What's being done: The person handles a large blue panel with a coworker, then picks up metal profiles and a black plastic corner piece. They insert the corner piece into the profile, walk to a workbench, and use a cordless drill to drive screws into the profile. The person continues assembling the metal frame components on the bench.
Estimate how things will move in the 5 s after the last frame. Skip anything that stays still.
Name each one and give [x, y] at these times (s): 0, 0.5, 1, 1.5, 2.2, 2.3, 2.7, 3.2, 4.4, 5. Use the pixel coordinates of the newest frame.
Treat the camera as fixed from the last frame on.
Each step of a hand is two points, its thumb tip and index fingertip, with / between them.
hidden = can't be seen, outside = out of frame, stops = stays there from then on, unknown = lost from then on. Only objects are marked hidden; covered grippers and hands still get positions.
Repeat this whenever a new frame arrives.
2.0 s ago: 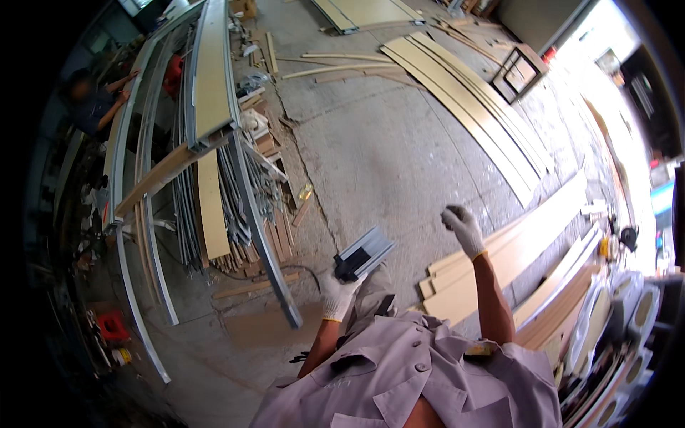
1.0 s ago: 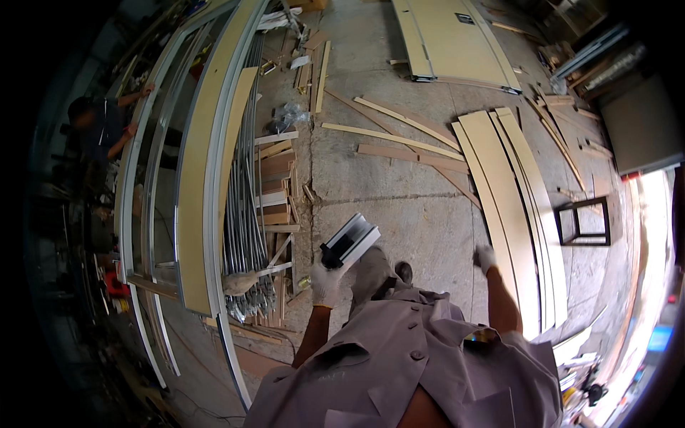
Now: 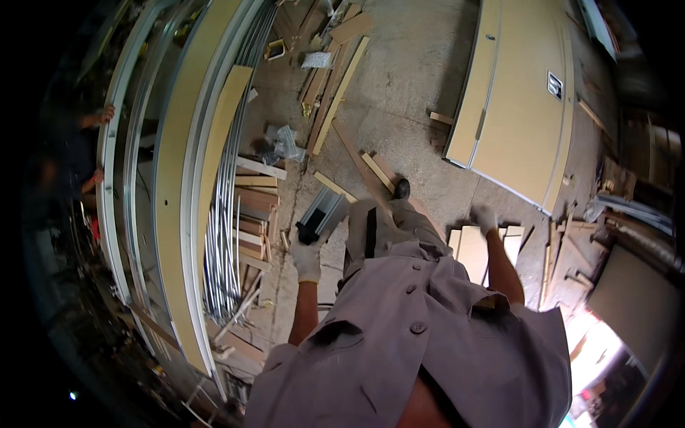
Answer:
short aluminium profile with black corner piece: [321, 216] [337, 80] outside outside [397, 58] [403, 78] [413, 118] [425, 114] [423, 113] [418, 113]
left hand: [328, 231]/[314, 222] [340, 98]/[329, 94] outside outside [405, 69]/[397, 73] [413, 82]/[399, 92] [407, 123]/[411, 127] [420, 117]/[421, 125] [418, 115]/[421, 123] [414, 115]/[416, 123]
right hand: [471, 206]/[471, 213] [451, 78]/[453, 84] [454, 39]/[456, 45] outside [400, 21]/[402, 22] [389, 41]/[390, 40] [344, 101]/[342, 98] [345, 104]/[342, 102] [349, 105]/[343, 104] [351, 105]/[349, 101]

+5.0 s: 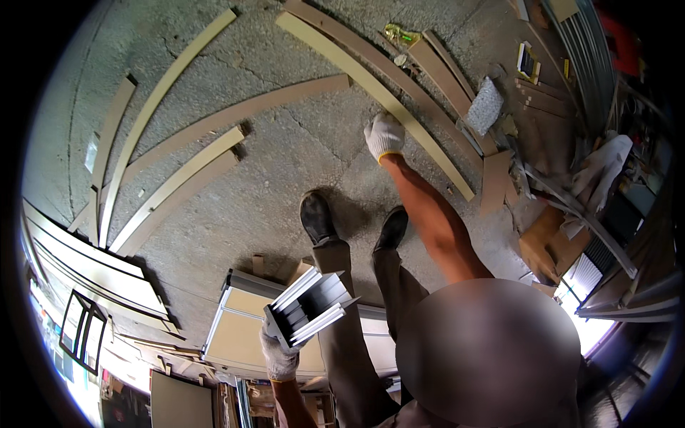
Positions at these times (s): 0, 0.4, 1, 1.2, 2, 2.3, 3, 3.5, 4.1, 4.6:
short aluminium profile with black corner piece: [309, 308] [332, 364] hidden hidden [649, 323] [641, 304] [642, 304] [646, 310] stops
green DCA cordless drill: hidden hidden [654, 282] [654, 282] [654, 282] [654, 282] [654, 282] [655, 281] [656, 294] [644, 325]
thin twist drill bit: hidden hidden hidden [664, 273] [664, 273] [664, 273] [664, 273] [664, 274] [671, 278] [661, 298]
small metal screws: hidden hidden hidden hidden [611, 344] [620, 328] hidden hidden hidden hidden
left hand: [304, 325]/[286, 304] [334, 407]/[301, 373] outside [618, 398]/[636, 373] [645, 323]/[651, 306] [636, 304]/[643, 289] [639, 299]/[650, 283] [654, 294]/[660, 285] [668, 278]/[662, 266] [653, 315]/[652, 304]
right hand: [368, 122]/[379, 120] [391, 240]/[388, 236] [544, 382]/[544, 363] [570, 374]/[568, 365] [609, 348]/[609, 343] [619, 332]/[619, 327] [631, 298]/[629, 292] [649, 288]/[644, 276] [656, 297]/[654, 286] [644, 326]/[645, 321]

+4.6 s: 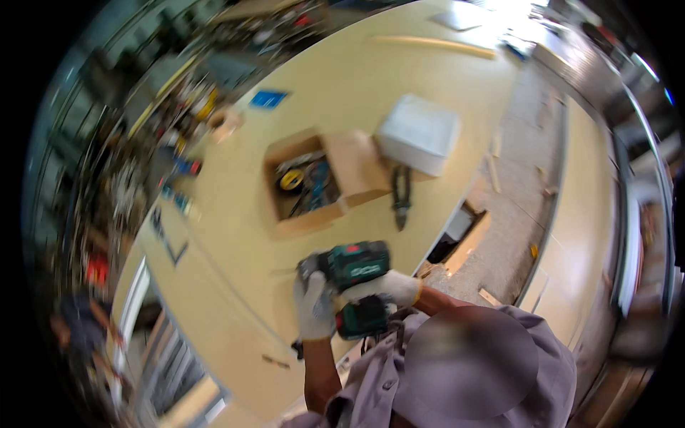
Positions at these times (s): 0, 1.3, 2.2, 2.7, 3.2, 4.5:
green DCA cordless drill: [355, 278] [348, 288] [345, 288] [334, 289] [336, 273] [360, 252]
thin twist drill bit: [284, 272] [290, 317] [294, 323] [289, 324] [283, 305] hidden
left hand: [318, 273]/[319, 256] [231, 309]/[252, 265] [240, 317]/[262, 274] [242, 323]/[248, 286] [265, 345]/[275, 314] [330, 277]/[300, 253]
right hand: [349, 298]/[343, 293] [355, 310]/[344, 300] [358, 307]/[353, 305] [347, 299]/[333, 302] [335, 287]/[329, 288] [375, 275]/[360, 273]

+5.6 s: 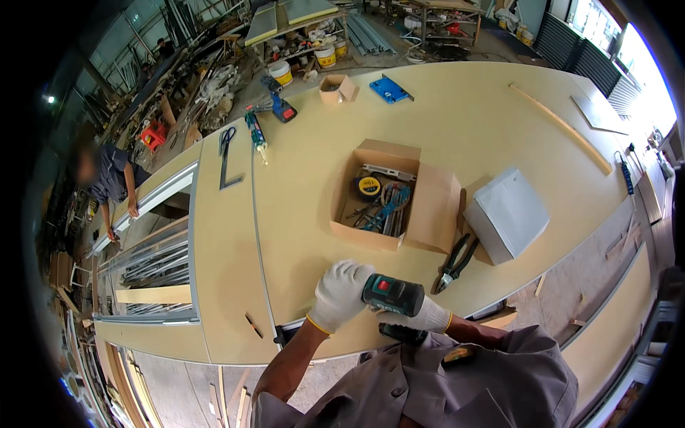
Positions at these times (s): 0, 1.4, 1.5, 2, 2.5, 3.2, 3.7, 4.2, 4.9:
green DCA cordless drill: [395, 302] [416, 270] [414, 270] [416, 272] [408, 282] [409, 281] [407, 278] [437, 265] [456, 281]
left hand: [368, 284]/[368, 273] [374, 252]/[372, 244] [373, 250]/[370, 243] [387, 264]/[394, 237] [388, 280]/[390, 265] [381, 268]/[375, 259] [378, 262]/[376, 253] [350, 263]/[347, 249] [344, 261]/[346, 257]
right hand: [382, 321]/[375, 302] [410, 294]/[402, 289] [406, 292]/[398, 286] [405, 293]/[398, 287] [398, 307]/[393, 299] [401, 307]/[400, 301] [401, 304]/[392, 297] [430, 280]/[420, 273] [445, 292]/[436, 282]

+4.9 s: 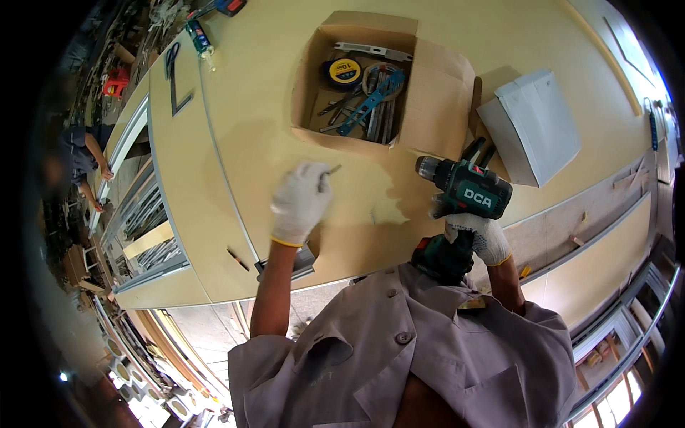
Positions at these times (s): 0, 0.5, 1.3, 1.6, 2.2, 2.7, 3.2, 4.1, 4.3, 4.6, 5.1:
green DCA cordless drill: [466, 203] [472, 196] [474, 191] [475, 193] [476, 200] [423, 216] [413, 238] [412, 231] [412, 228] [412, 227] [411, 232]
black screwdriver bit with orange band: hidden hidden hidden hidden [347, 130] [322, 210] [321, 220] [334, 233] [338, 233] [332, 240] [335, 243]
left hand: [321, 174]/[322, 168] [352, 119]/[351, 116] [364, 119]/[353, 115] [366, 117]/[352, 112] [345, 146]/[348, 128] [319, 226]/[322, 207] [307, 233]/[309, 219] [336, 245]/[332, 224] [339, 244]/[334, 224] [338, 244]/[325, 224] [339, 245]/[330, 229]
right hand: [452, 218]/[440, 200] [460, 216]/[445, 192] [461, 209]/[447, 188] [462, 212]/[447, 191] [459, 220]/[441, 197] [429, 224]/[413, 194] [412, 258]/[395, 219] [423, 249]/[391, 225] [424, 243]/[391, 224] [420, 243]/[395, 223] [417, 249]/[394, 239]

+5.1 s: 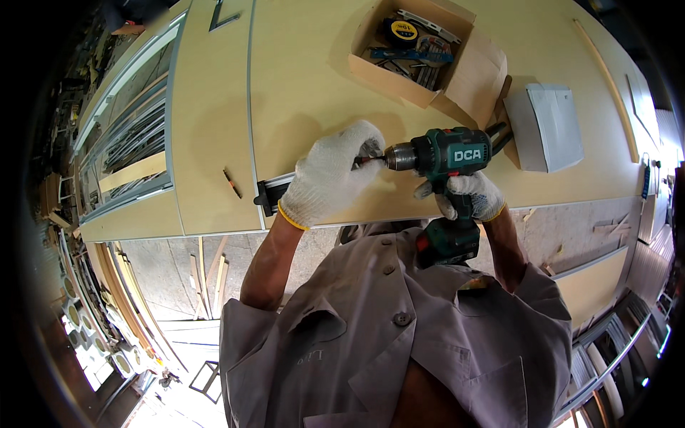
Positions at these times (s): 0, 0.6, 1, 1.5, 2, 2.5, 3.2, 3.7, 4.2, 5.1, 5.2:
green DCA cordless drill: [446, 168] [441, 167] [442, 160] [441, 162] [439, 159] [434, 160] [473, 153] [473, 154] [465, 155] stops
black screwdriver bit with orange band: [371, 159] [367, 153] [365, 141] [334, 136] hidden hidden [339, 89] [325, 90] [344, 98] [403, 127] [402, 123]
left hand: [375, 163]/[372, 143] [371, 159]/[367, 142] [378, 162]/[374, 116] [390, 138]/[398, 126] [389, 132]/[385, 123] [384, 125]/[385, 120] [346, 95]/[331, 83] [326, 96]/[322, 92] [446, 139]/[447, 109] [405, 139]/[409, 119] [417, 139]/[420, 117]
right hand: [452, 182]/[424, 175] [439, 184]/[418, 177] [436, 178]/[418, 170] [428, 184]/[414, 178] [425, 183]/[410, 174] [420, 192]/[411, 182] [467, 164]/[447, 154] [473, 172]/[446, 161] [466, 179]/[442, 171] [474, 184]/[438, 173] [472, 179]/[435, 171]

